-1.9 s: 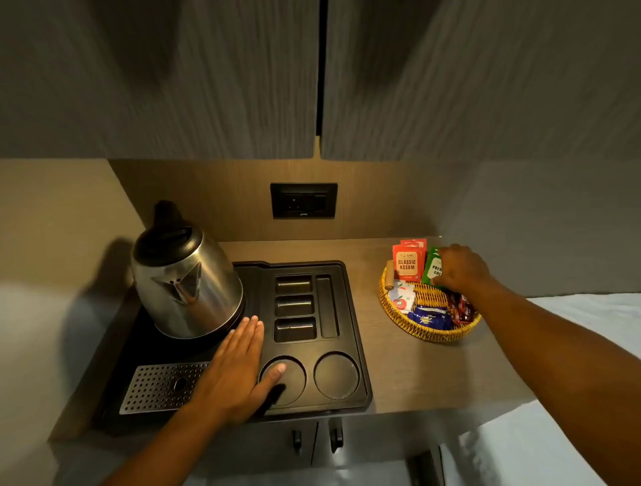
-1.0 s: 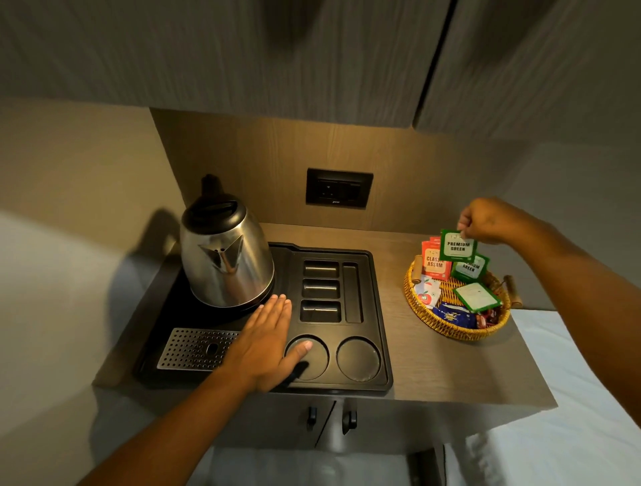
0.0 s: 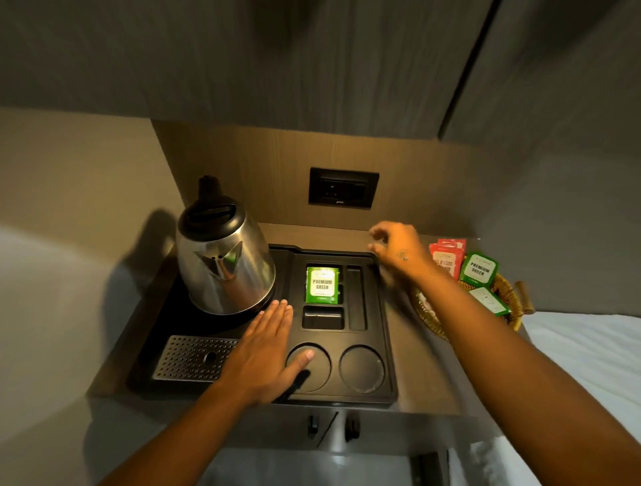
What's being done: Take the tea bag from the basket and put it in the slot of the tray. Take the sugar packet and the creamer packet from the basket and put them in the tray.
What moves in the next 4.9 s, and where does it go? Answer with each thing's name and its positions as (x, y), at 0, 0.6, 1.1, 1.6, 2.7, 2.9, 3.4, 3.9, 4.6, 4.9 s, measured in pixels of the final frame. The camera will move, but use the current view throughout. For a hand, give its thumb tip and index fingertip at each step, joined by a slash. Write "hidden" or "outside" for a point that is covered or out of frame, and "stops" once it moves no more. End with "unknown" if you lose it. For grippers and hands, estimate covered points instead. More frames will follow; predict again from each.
red Classic Assam tea bag: (444, 261) (444, 265) (443, 235) (326, 246) (326, 258) stops
white sugar packet: (437, 298) (437, 298) (437, 298) (437, 298) (437, 298) (437, 298) (446, 295) (320, 318) stops
blue creamer packet: (462, 322) (462, 322) (462, 322) (462, 322) (462, 322) (462, 322) (462, 322) (462, 322) (449, 317) (447, 317)
right hand: (381, 246)/(380, 232) (448, 267)/(456, 252) (459, 232)/(460, 228) (339, 244)/(340, 242) (445, 261)/(442, 252) (451, 300)/(458, 286) (457, 290)/(458, 293) (326, 314)/(328, 306) (456, 328)/(452, 319) (454, 328)/(452, 320)

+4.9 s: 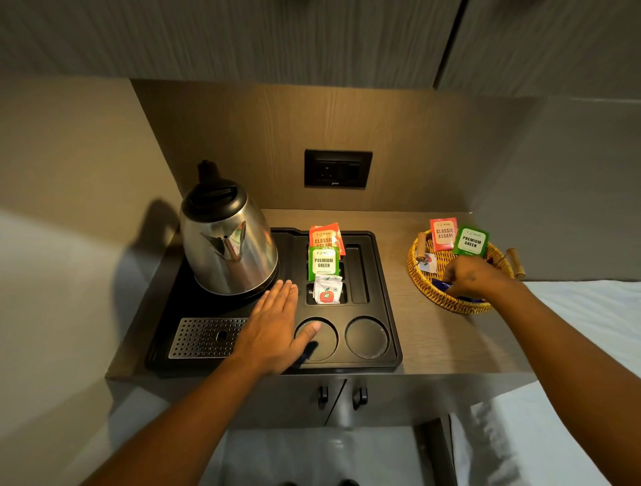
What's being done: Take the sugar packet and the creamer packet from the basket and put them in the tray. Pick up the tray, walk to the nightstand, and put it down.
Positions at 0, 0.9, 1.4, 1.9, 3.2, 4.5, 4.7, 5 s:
green tea bag: (324, 263) (324, 263) (324, 263) (324, 263) (324, 263) (347, 258) (412, 272) outside
red Classic Assam tea bag: (325, 238) (325, 238) (325, 238) (325, 238) (325, 238) (351, 231) (416, 238) outside
white sugar packet: (327, 291) (327, 291) (327, 291) (327, 291) (327, 291) (351, 289) (416, 312) outside
blue creamer packet: (444, 287) (409, 260) (356, 257) (355, 258) (355, 258) (385, 255) (464, 275) outside
red coffee sachet: (489, 291) (489, 291) (489, 291) (489, 291) (489, 291) (382, 277) (451, 296) outside
black tray: (279, 302) (279, 302) (279, 302) (279, 302) (279, 302) (297, 302) (356, 319) outside
steel electric kettle: (228, 238) (228, 238) (228, 238) (228, 238) (228, 238) (244, 223) (302, 218) outside
left hand: (317, 320)/(294, 281) (317, 320)/(295, 280) (316, 320)/(295, 281) (317, 320)/(295, 281) (295, 320)/(281, 295) (190, 259)/(189, 285) (244, 259)/(238, 284) (463, 376)/(446, 392)
right hand: (450, 297)/(448, 289) (396, 273)/(407, 266) (365, 254)/(380, 262) (479, 294)/(494, 271) (382, 283)/(391, 290) (418, 278)/(420, 292) (509, 315)/(505, 332) outside

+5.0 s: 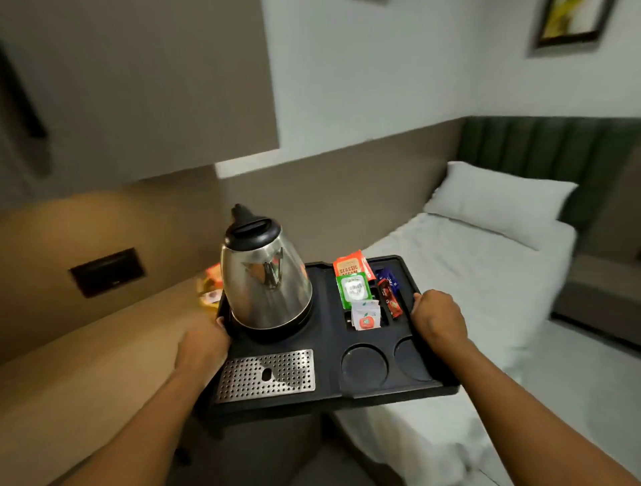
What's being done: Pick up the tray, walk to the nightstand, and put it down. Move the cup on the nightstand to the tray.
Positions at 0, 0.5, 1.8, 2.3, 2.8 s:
green tea bag: (354, 290) outside outside outside outside
red Classic Assam tea bag: (352, 267) outside outside outside outside
white sugar packet: (366, 316) outside outside outside outside
blue creamer packet: (387, 280) outside outside outside outside
red coffee sachet: (391, 300) outside outside outside outside
black tray: (325, 336) (636, 379) outside outside outside
steel electric kettle: (264, 275) (587, 276) outside (622, 261) (619, 259)
left hand: (218, 325)/(217, 341) (508, 297)/(495, 313) (634, 229)/(635, 234) (593, 270)/(589, 273) outside
right hand: (419, 295)/(423, 309) outside outside outside outside

